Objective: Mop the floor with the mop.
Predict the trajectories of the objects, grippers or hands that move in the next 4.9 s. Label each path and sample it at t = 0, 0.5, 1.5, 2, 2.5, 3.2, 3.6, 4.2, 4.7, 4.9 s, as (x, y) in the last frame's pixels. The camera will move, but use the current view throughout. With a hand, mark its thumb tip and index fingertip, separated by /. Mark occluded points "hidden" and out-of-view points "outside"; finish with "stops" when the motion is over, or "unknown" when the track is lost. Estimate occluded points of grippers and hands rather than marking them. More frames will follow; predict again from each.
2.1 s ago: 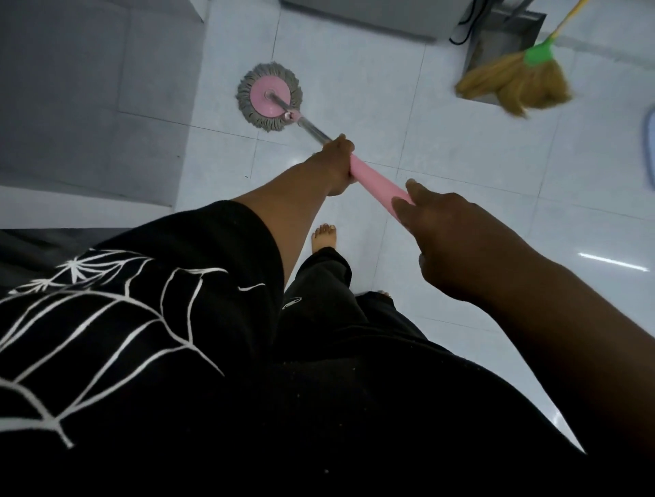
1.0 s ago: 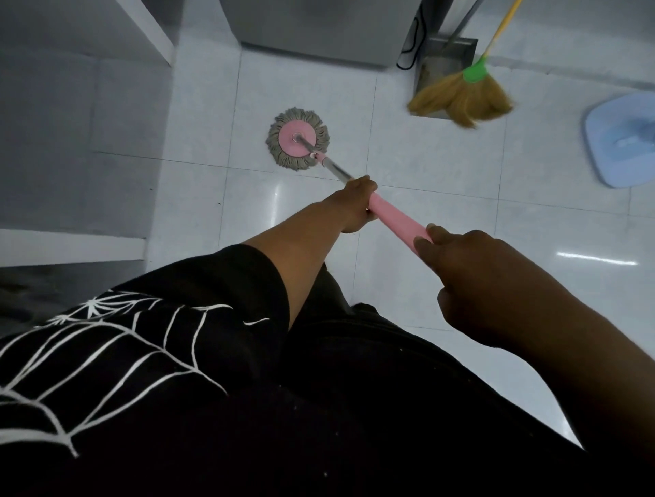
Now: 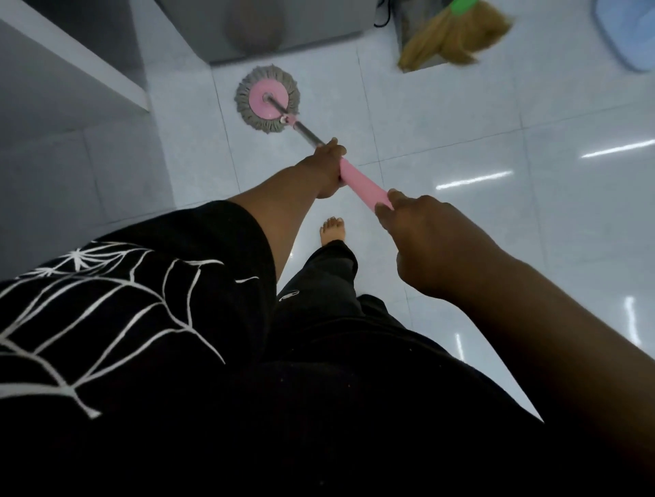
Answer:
pink-handled spin mop: (309, 135) (358, 231) (279, 47) (328, 183) (352, 245) (353, 62) (354, 58) (374, 260) (395, 245) (418, 190)
left hand: (344, 180)/(340, 146) (390, 262)/(387, 231) (313, 118)/(319, 87) (355, 228)/(362, 196) (375, 280)/(384, 248) (364, 133)/(375, 104) (362, 131)/(375, 106) (381, 305)/(399, 281) (386, 292)/(407, 273) (403, 246)/(423, 229)
right hand: (395, 241)/(380, 208) (467, 387)/(442, 344) (319, 144)/(317, 112) (383, 327)/(376, 290) (406, 418)/(396, 380) (379, 172)/(383, 141) (372, 175)/(381, 142) (379, 453)/(375, 404) (373, 427)/(376, 379) (401, 348)/(406, 306)

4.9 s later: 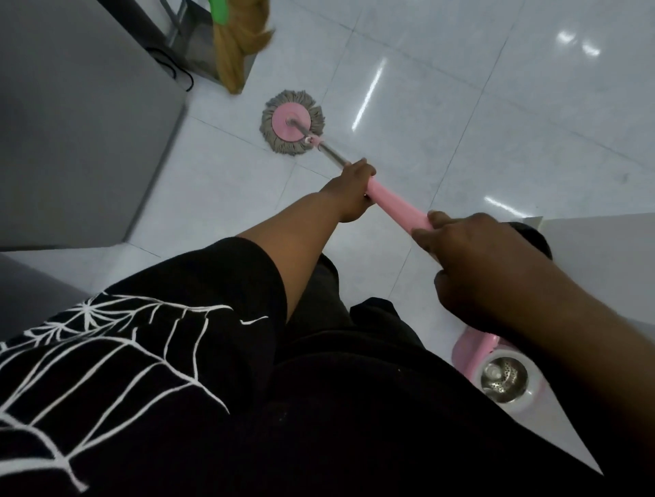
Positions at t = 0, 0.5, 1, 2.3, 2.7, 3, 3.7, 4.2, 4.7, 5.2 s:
pink-handled spin mop: (334, 156) (299, 103) (347, 219) (318, 41) (318, 81) (322, 189) (330, 251) (365, 115) (369, 115) (354, 285)
left hand: (372, 197)/(370, 171) (336, 161)/(338, 135) (376, 263)/(379, 235) (335, 119)/(346, 94) (336, 154)/(347, 129) (340, 242)/(354, 217) (341, 299)/(358, 274) (361, 183)/(381, 160) (360, 181)/(383, 158) (350, 322)/(373, 300)
right hand: (445, 264)/(416, 234) (376, 205)/(360, 169) (430, 374)/(406, 328) (338, 151)/(336, 106) (339, 204)/(336, 156) (335, 355)/(332, 297) (311, 444)/(320, 377) (349, 247)/(354, 210) (342, 240)/(353, 205) (312, 484)/(317, 432)

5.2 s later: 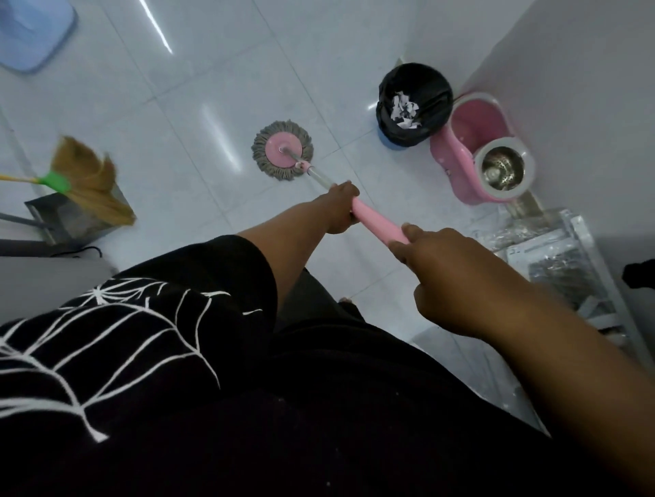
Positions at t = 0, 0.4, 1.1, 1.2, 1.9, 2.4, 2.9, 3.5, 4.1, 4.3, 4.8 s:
pink-handled spin mop: (321, 178) (332, 179) (263, 22) (263, 18) (344, 125) (364, 144) (325, 19) outside (346, 132) (345, 133) (367, 18)
left hand: (357, 219)/(354, 192) (364, 222)/(362, 197) (300, 91)/(301, 68) (297, 86)/(297, 63) (372, 182)/(372, 158) (385, 199)/(385, 177) (346, 96)/(352, 73) (338, 70)/(344, 47) (363, 195)/(372, 175) (357, 196)/(369, 176) (370, 99)/(384, 82)
right hand: (429, 279)/(399, 260) (432, 285)/(405, 262) (319, 78)/(307, 65) (312, 74)/(304, 61) (428, 219)/(403, 201) (446, 251)/(422, 233) (373, 90)/(361, 73) (358, 55)/(349, 41) (379, 242)/(364, 223) (361, 242)/(352, 224) (371, 78)/(368, 73)

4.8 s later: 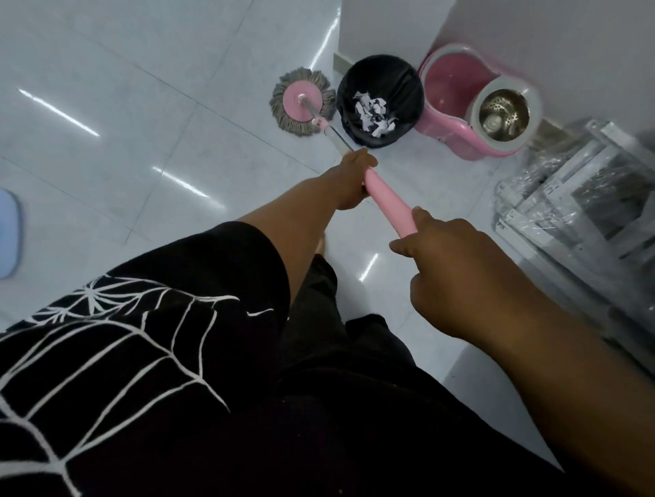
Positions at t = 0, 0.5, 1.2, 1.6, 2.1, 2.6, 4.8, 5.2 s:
pink-handled spin mop: (339, 141) (309, 43) (407, 268) (495, 365) (510, 327) (474, 271) (494, 416) outside
left hand: (369, 191)/(372, 159) (335, 106)/(339, 79) (426, 298)/(423, 269) (498, 383)/(499, 352) (495, 347)/(501, 316) (447, 310)/(465, 286) (450, 412)/(474, 399) outside/(458, 492)
right hand: (413, 269)/(399, 250) (364, 142)/(358, 126) (524, 449)/(490, 404) outside outside/(566, 496) (490, 455)/(499, 401) outside outside

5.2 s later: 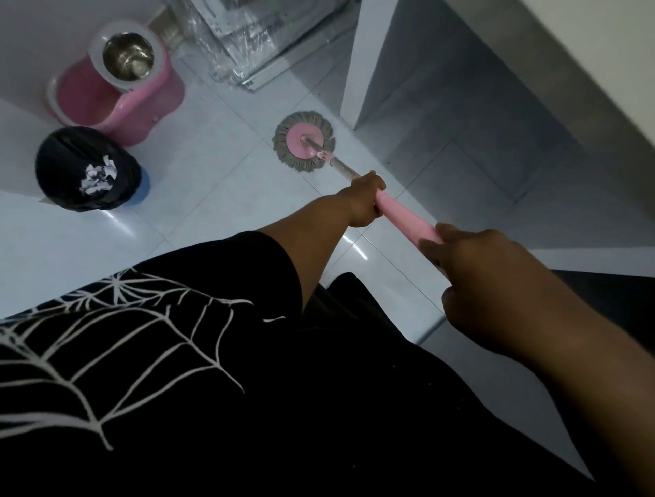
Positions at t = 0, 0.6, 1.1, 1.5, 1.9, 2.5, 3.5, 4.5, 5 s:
pink-handled spin mop: (345, 169) (292, 88) (282, 124) (248, 258) (227, 280) (208, 154) (121, 416) (90, 191) outside
left hand: (378, 207)/(376, 187) (319, 141)/(330, 123) (302, 171)/(315, 156) (271, 298)/(290, 278) (256, 317)/(272, 297) (232, 206)/(253, 191) (153, 434)/(172, 423) (133, 231)/(152, 227) (37, 329)/(64, 318)
right hand: (449, 276)/(421, 246) (332, 181)/(323, 166) (295, 235)/(291, 216) (222, 433)/(225, 392) (196, 469)/(199, 423) (155, 281)/(173, 251) outside outside outside

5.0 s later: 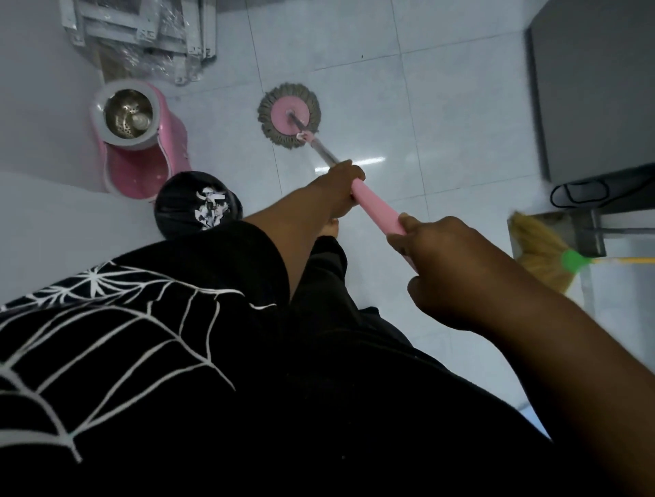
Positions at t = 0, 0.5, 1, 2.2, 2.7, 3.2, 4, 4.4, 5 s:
pink-handled spin mop: (324, 153) (331, 252) (257, 156) (296, 316) (306, 164) (327, 164) (405, 306) (411, 194) (433, 96)
left hand: (358, 197)/(361, 179) (371, 279)/(371, 253) (301, 197)/(309, 173) (335, 341)/(343, 316) (332, 212)/(343, 189) (348, 210)/(357, 188) (412, 328)/(415, 303) (418, 237)/(421, 212) (422, 164)/(431, 133)
right hand: (424, 270)/(394, 244) (444, 422)/(410, 382) (315, 284)/(299, 257) outside/(331, 478) (337, 294)/(333, 282) (353, 297)/(354, 275) outside/(462, 442) (471, 355)/(465, 288) (476, 230)/(483, 174)

